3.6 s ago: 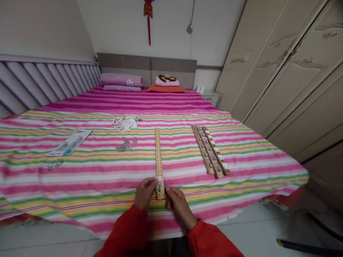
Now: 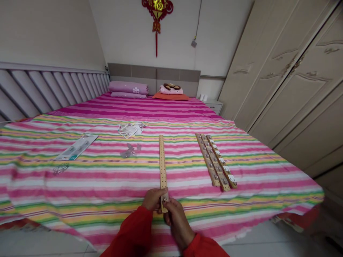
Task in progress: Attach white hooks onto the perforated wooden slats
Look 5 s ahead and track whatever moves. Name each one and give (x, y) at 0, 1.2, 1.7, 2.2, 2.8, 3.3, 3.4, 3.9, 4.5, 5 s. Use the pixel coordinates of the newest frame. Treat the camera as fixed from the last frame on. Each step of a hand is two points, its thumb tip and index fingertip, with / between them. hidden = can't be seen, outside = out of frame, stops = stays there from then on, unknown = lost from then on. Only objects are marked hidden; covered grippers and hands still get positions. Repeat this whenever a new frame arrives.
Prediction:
clear adhesive hook: hidden hidden (129, 152) (130, 152) (165, 179) (169, 180) (169, 179) (165, 180) stops
left hand: (169, 187)/(165, 198) (132, 161)/(131, 164) (127, 151)/(127, 152) (129, 153)/(127, 152) (162, 178)/(159, 176) (164, 186)/(162, 185) (161, 183)/(160, 183) (161, 179)/(161, 187) (164, 180)/(161, 187) (165, 182)/(160, 188)
right hand: (164, 201)/(162, 206) (171, 209)/(166, 204) unknown

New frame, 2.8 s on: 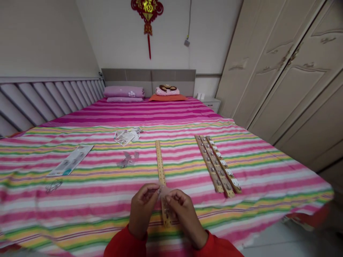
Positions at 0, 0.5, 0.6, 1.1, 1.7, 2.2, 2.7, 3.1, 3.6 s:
left hand: (160, 191)/(158, 189) (164, 199)/(162, 197) (160, 196)/(160, 195) (161, 191)/(161, 198) (164, 191)/(161, 198) (165, 193)/(161, 199) stops
right hand: (167, 196)/(169, 200) (172, 181)/(174, 185) (171, 180)/(173, 184) (165, 180)/(168, 183) (164, 181)/(167, 184) (164, 182)/(167, 185) (161, 184)/(168, 181) (159, 185)/(168, 180) (166, 196)/(166, 179)

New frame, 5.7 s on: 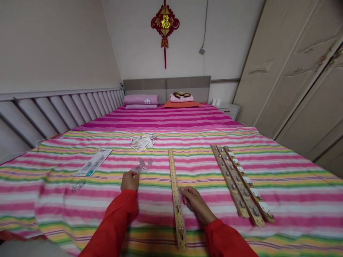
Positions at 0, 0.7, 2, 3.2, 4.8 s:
clear adhesive hook: (137, 170) (141, 179) (176, 186) (175, 186) (177, 190)
left hand: (139, 173)/(138, 175) (140, 179)/(138, 177) (174, 188)/(170, 188) (174, 189)/(172, 189) (156, 187)/(156, 181)
right hand: (181, 186)/(183, 193) (181, 189)/(183, 193) (182, 186)/(182, 189) (177, 180)/(176, 180) unknown

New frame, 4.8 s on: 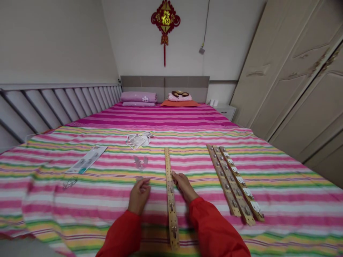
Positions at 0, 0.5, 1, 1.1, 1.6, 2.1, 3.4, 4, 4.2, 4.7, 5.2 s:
clear adhesive hook: (140, 179) (143, 175) (162, 171) (165, 171) (169, 171) (169, 173) (169, 176) stops
clear adhesive hook: (139, 166) (139, 166) (139, 166) (139, 166) (139, 166) (139, 166) (139, 166) (139, 166) (139, 166) (140, 165) (151, 165)
left hand: (150, 186)/(150, 179) (141, 177)/(139, 176) (161, 177)/(159, 174) (165, 178)/(162, 175) (166, 172)/(165, 170) (169, 172)/(166, 173) (168, 177)/(169, 170) (167, 177)/(167, 172) (152, 170)/(152, 169) (138, 168)/(140, 166) (151, 167)/(149, 166)

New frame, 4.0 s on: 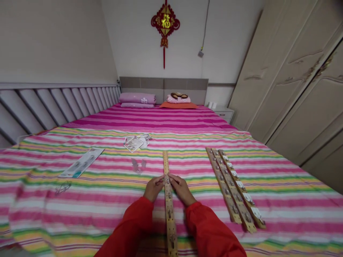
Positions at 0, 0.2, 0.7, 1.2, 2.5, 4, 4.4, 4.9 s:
clear adhesive hook: (136, 169) (136, 169) (137, 169) (149, 169) (166, 171) stops
left hand: (166, 182)/(165, 176) (150, 175)/(150, 173) (135, 172)/(137, 169) (149, 171)/(147, 170) (167, 170)/(165, 169) (166, 167)/(164, 166) (167, 169)/(166, 165) (169, 172)/(168, 168)
right hand: (170, 178)/(167, 174) (172, 176)/(171, 170) (174, 175)/(172, 172) (175, 174)/(172, 175) (170, 174)/(170, 174) (169, 168)/(170, 168) (168, 169)/(165, 166) (168, 169)/(165, 167)

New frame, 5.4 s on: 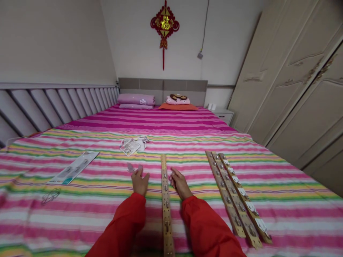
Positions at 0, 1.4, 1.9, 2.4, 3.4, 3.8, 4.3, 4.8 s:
clear adhesive hook: (140, 168) (168, 166) (165, 165) stops
left hand: (147, 173)/(144, 167) (164, 170)/(164, 167) (165, 164)/(164, 162) (164, 162)/(162, 161) (163, 164)/(161, 163) (163, 165)/(164, 163) (165, 166)/(165, 165) unknown
right hand: (171, 172)/(170, 167) (172, 168)/(172, 168) (170, 165)/(169, 164) (166, 164)/(165, 162) (166, 166)/(166, 165) (165, 166)/(163, 162) (165, 166)/(162, 164) (169, 164)/(169, 159)

